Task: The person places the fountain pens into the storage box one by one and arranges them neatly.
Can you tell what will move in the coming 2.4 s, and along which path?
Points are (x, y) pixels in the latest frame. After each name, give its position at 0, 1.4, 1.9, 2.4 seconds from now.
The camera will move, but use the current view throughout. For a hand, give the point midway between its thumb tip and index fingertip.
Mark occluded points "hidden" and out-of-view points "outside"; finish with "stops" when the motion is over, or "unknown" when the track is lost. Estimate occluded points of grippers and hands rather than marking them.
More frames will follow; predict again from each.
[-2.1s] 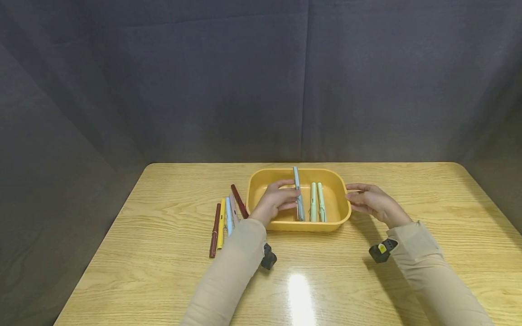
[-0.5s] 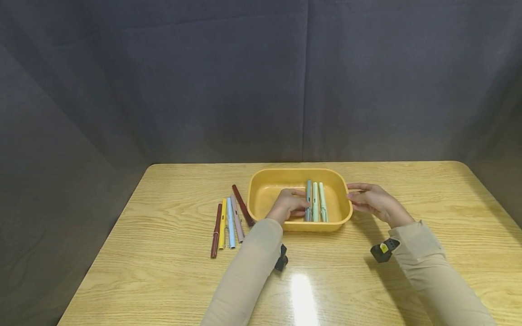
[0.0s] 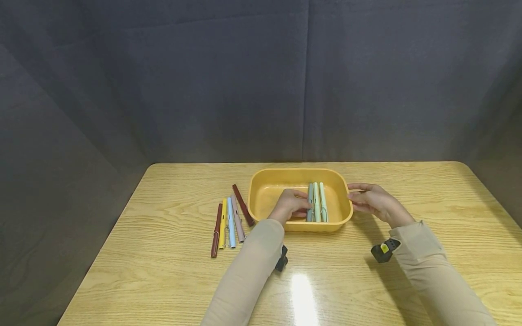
left hand: (309, 199) (309, 201) (308, 188) (300, 177)

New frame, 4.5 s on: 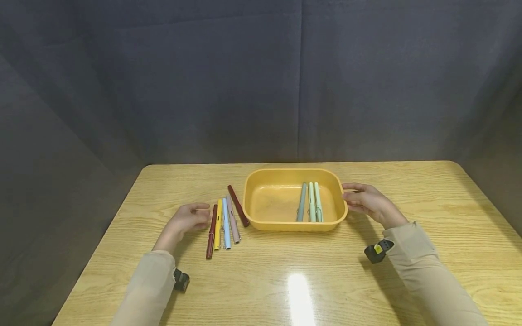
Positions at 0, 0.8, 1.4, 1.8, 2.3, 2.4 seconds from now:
dark red fountain pen: (212, 232) (211, 232) (211, 231) (210, 231) (206, 220) (206, 218)

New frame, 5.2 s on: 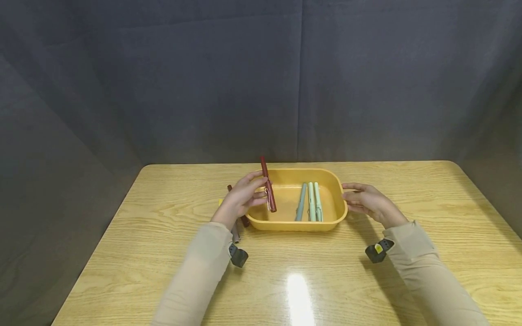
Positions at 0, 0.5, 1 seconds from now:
dark red fountain pen: (268, 185) (274, 183) (279, 185)
left hand: (266, 175) (272, 177) (278, 181)

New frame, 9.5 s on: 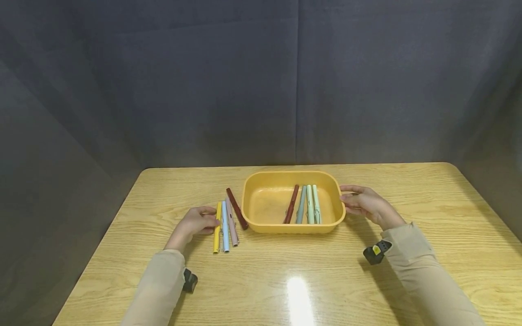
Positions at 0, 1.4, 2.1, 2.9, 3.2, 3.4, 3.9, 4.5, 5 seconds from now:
yellow fountain pen: (217, 227) (216, 227) (212, 223) (218, 206) (225, 198) (232, 195) (253, 189) (269, 189) (276, 193)
left hand: (222, 215) (221, 215) (216, 209) (220, 192) (226, 187) (232, 183) (251, 179) (268, 179) (275, 183)

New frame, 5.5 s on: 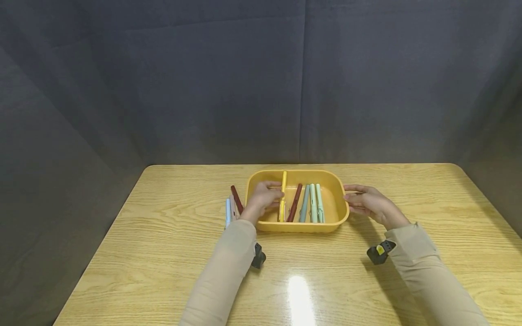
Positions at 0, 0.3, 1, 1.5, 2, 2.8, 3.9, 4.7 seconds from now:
yellow fountain pen: (283, 197) (286, 198) (288, 201) stops
left hand: (283, 187) (286, 190) (287, 194) (289, 196) (290, 197) (290, 198) (290, 196) (286, 195)

